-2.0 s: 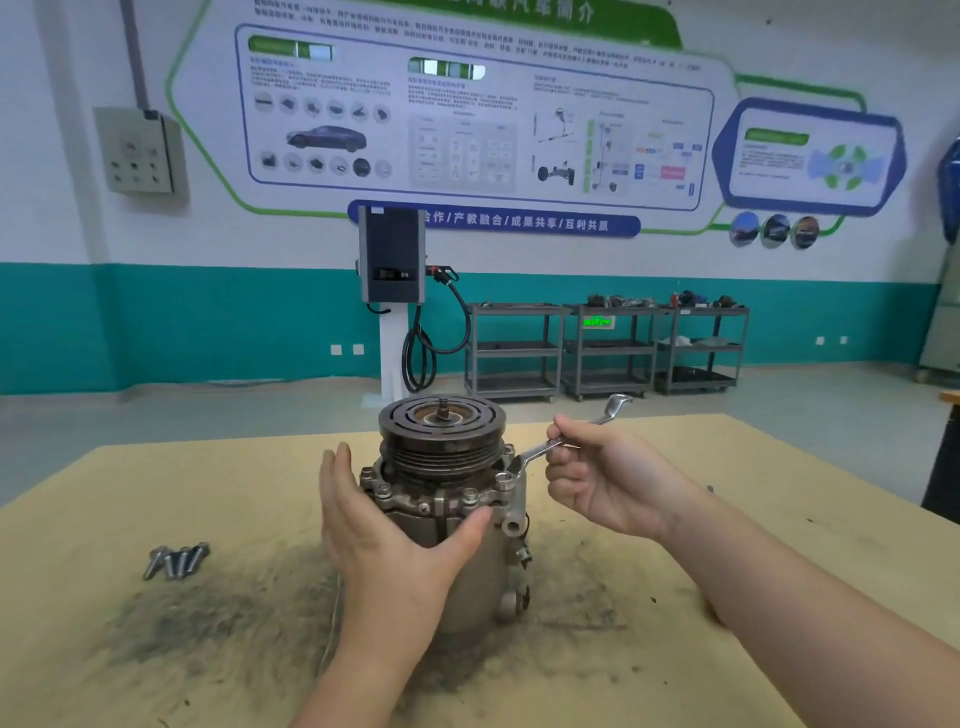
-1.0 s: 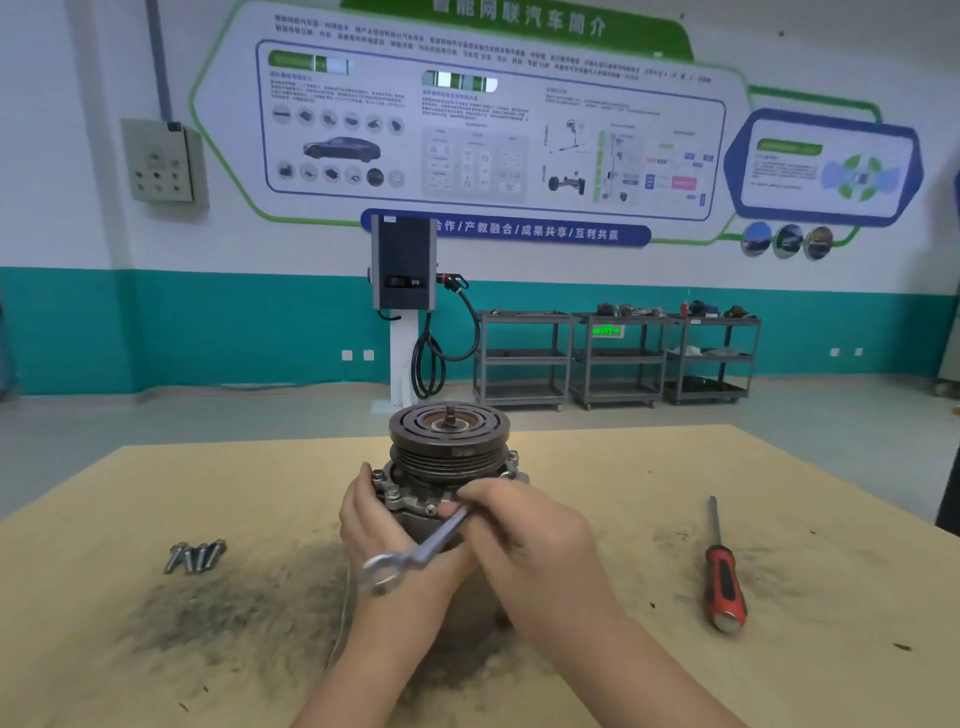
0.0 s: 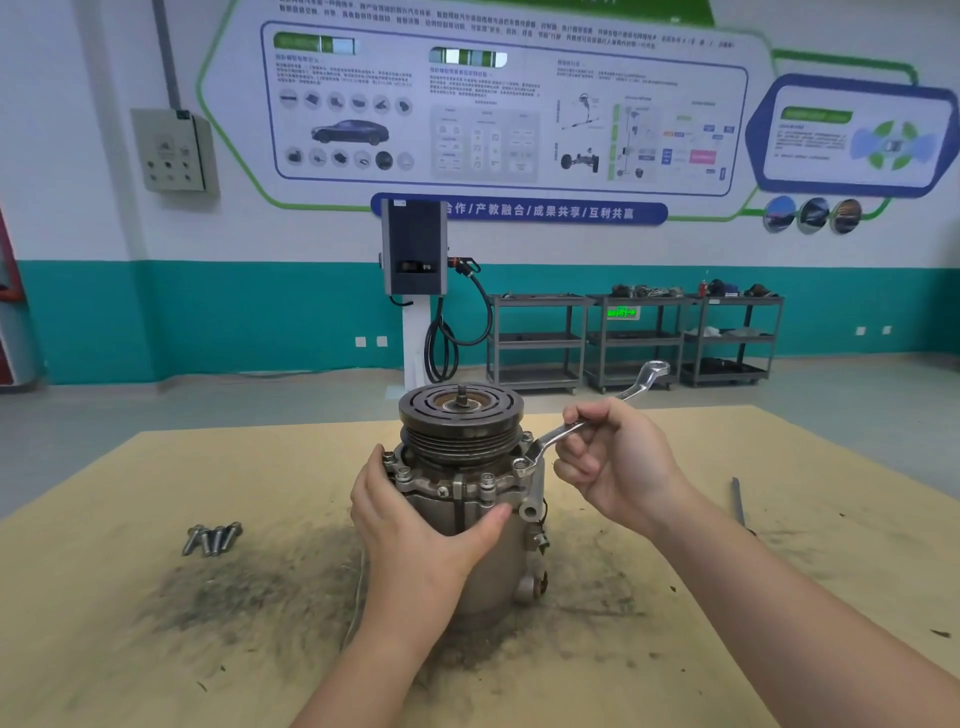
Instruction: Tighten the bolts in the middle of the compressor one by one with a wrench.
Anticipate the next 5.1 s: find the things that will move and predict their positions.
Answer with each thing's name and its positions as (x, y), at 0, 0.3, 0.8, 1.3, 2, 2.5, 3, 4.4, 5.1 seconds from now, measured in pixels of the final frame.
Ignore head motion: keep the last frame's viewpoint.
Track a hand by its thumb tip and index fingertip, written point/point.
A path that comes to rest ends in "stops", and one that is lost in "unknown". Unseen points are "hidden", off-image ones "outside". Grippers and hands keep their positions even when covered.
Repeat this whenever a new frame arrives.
silver offset ring wrench: (593, 419) (592, 438) (549, 553) (642, 446) (615, 451) (508, 552) (637, 430) (578, 417) (641, 517)
left hand: (507, 511)/(380, 438) (503, 512)/(380, 440) (499, 506)/(383, 442) (506, 510)/(378, 440) (506, 512)/(384, 440) (489, 496)/(381, 442) (507, 507)/(382, 442) stops
right hand: (571, 416)/(567, 423) (573, 434)/(572, 442) (503, 517)/(513, 507) (584, 423)/(552, 447) (591, 441)/(589, 455) (471, 504)/(484, 504) (597, 415)/(562, 432) (556, 411)/(561, 425) (593, 474)/(572, 504)

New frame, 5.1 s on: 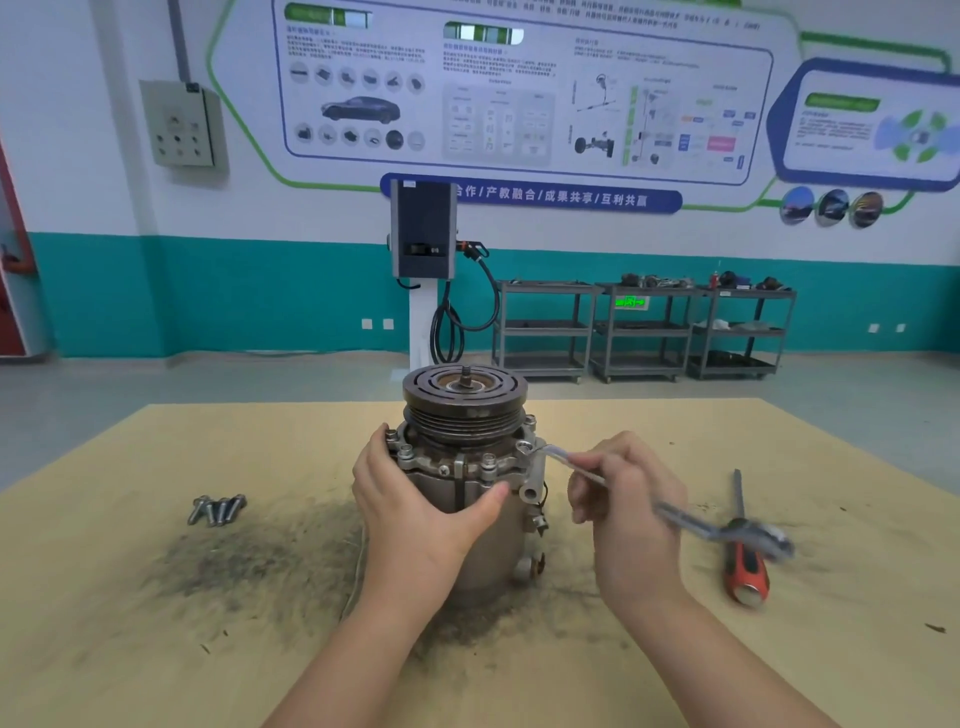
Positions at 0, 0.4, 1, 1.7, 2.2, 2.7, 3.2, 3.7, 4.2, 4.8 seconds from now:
silver offset ring wrench: (642, 501) (550, 466) (612, 422) (670, 418) (613, 421) (661, 397) (649, 458) (675, 459) (654, 440) (649, 432)
left hand: (503, 491)/(387, 419) (505, 493)/(387, 417) (507, 490)/(388, 416) (509, 493)/(386, 416) (508, 491)/(386, 411) (550, 496)/(412, 449) (479, 492)/(441, 407) (488, 483)/(398, 405) (485, 476)/(395, 401) (476, 473)/(392, 401)
right hand: (595, 458)/(573, 487) (500, 436)/(496, 439) (596, 410)/(587, 424) (622, 399)/(587, 417) (591, 413)/(579, 423) (630, 382)/(606, 404) (613, 438)/(600, 457) (647, 407)/(597, 456) (616, 397)/(589, 435) (620, 406)/(612, 430)

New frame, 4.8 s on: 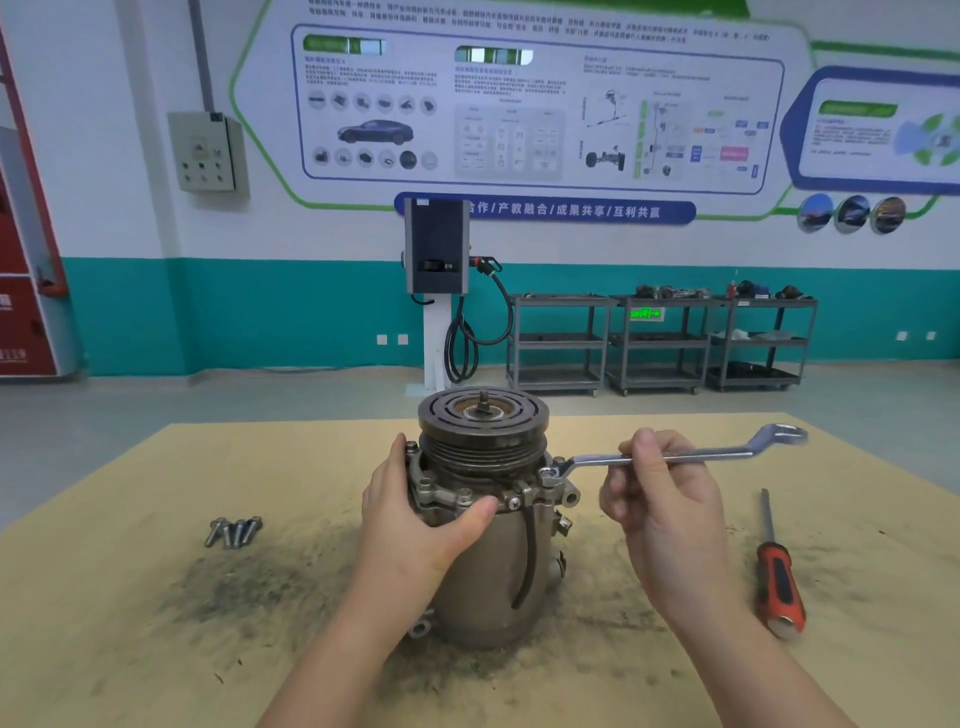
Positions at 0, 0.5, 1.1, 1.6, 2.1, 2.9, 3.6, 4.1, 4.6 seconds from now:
silver offset ring wrench: (672, 456) (451, 525) (638, 457) (584, 556) (679, 480) (670, 501) (496, 560) (690, 456) (639, 449)
left hand: (492, 497)/(406, 423) (492, 504)/(423, 431) (482, 505)/(405, 418) (485, 506)/(411, 419) (482, 500)/(408, 421) (481, 501)/(404, 419) (481, 495)/(428, 432) (482, 501)/(414, 423) (470, 498)/(410, 419)
right hand: (640, 429)/(633, 453) (469, 491)/(468, 486) (615, 440)/(602, 454) (526, 504)/(523, 501) (621, 453)/(595, 478) (627, 461)/(603, 499) (482, 521)/(485, 518) (640, 441)/(605, 457) (618, 442)/(614, 450)

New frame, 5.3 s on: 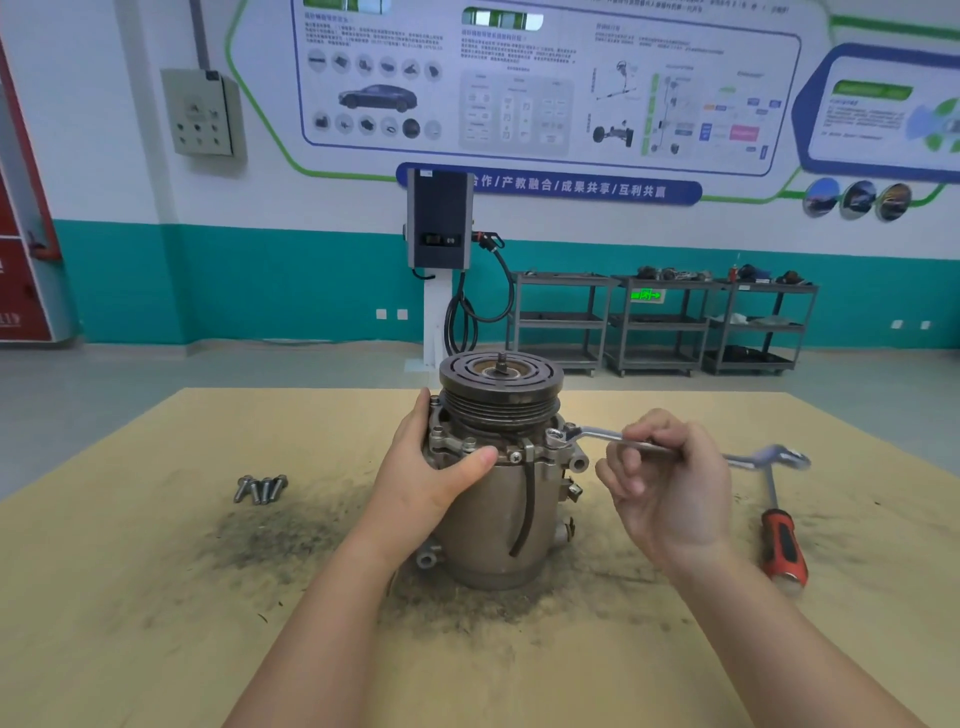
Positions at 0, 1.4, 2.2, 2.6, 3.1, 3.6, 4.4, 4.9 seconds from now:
silver offset ring wrench: (672, 449) (650, 427) (475, 464) (686, 413) (680, 497) (675, 451) (660, 437) (460, 494)
left hand: (500, 452)/(438, 382) (501, 454)/(442, 377) (514, 451)/(455, 382) (498, 455)/(468, 392) (498, 453)/(464, 383) (498, 456)/(472, 391) (497, 451)/(461, 385) (493, 472)/(452, 380)
right hand: (643, 436)/(638, 447) (625, 402)/(629, 428) (489, 444)/(490, 428) (665, 387)/(642, 412) (633, 430)/(610, 471) (613, 411)/(586, 435) (640, 405)/(638, 437) (480, 477)/(474, 459)

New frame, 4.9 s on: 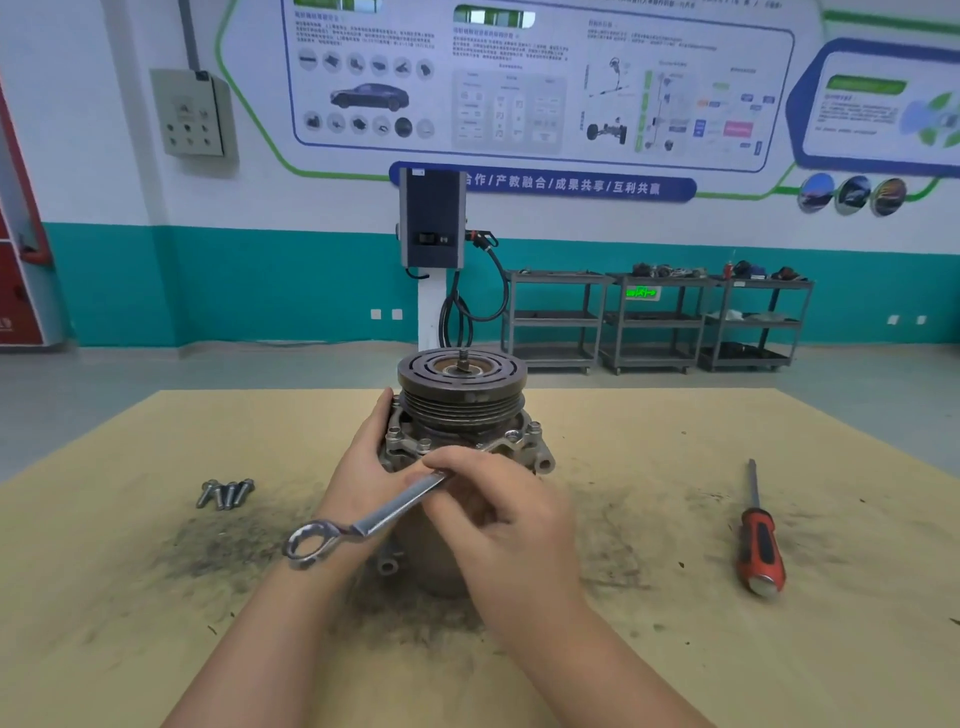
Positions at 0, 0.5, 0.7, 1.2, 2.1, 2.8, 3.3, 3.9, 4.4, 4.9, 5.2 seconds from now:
silver offset ring wrench: (408, 498) (653, 436) (645, 425) (640, 435) (591, 474) (648, 467) (528, 475) (633, 426) (628, 438) (607, 413) (637, 452)
left hand: (451, 474)/(415, 379) (448, 454)/(421, 387) stops
right hand: (431, 480)/(424, 461) (601, 428)/(572, 440) (602, 415)/(576, 434) (603, 413)/(589, 439) (519, 429)/(495, 431) (621, 414)/(584, 450) (496, 441)/(485, 442) (601, 411)/(579, 431) (586, 398)/(542, 433) (595, 388)/(607, 373) (615, 423)/(614, 426)

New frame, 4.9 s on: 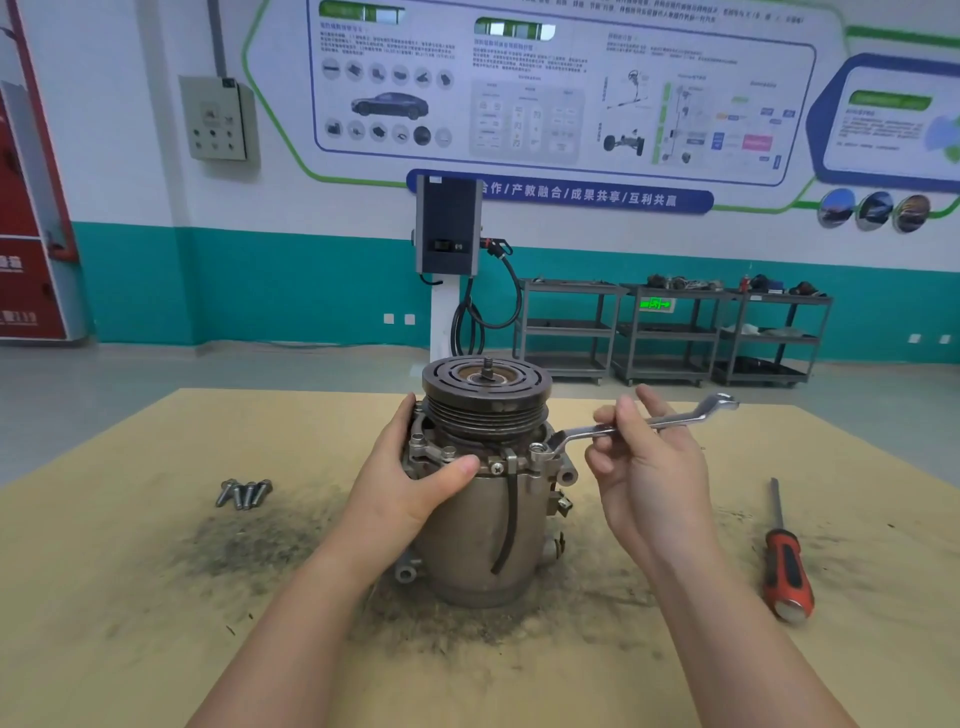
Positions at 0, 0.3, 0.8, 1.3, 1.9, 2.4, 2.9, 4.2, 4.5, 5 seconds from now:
silver offset ring wrench: (633, 426) (672, 468) (567, 521) (653, 427) (601, 520) (692, 429) (673, 452) (678, 489) (627, 502) (650, 433)
right hand: (622, 401)/(634, 386) (649, 438)/(647, 441) (528, 467)/(511, 469) (636, 426)/(637, 404) (550, 479)/(531, 455) (664, 418)/(668, 406) (637, 443)/(634, 431) (634, 463)/(612, 444) (575, 438)/(556, 399) (628, 429)/(641, 423)

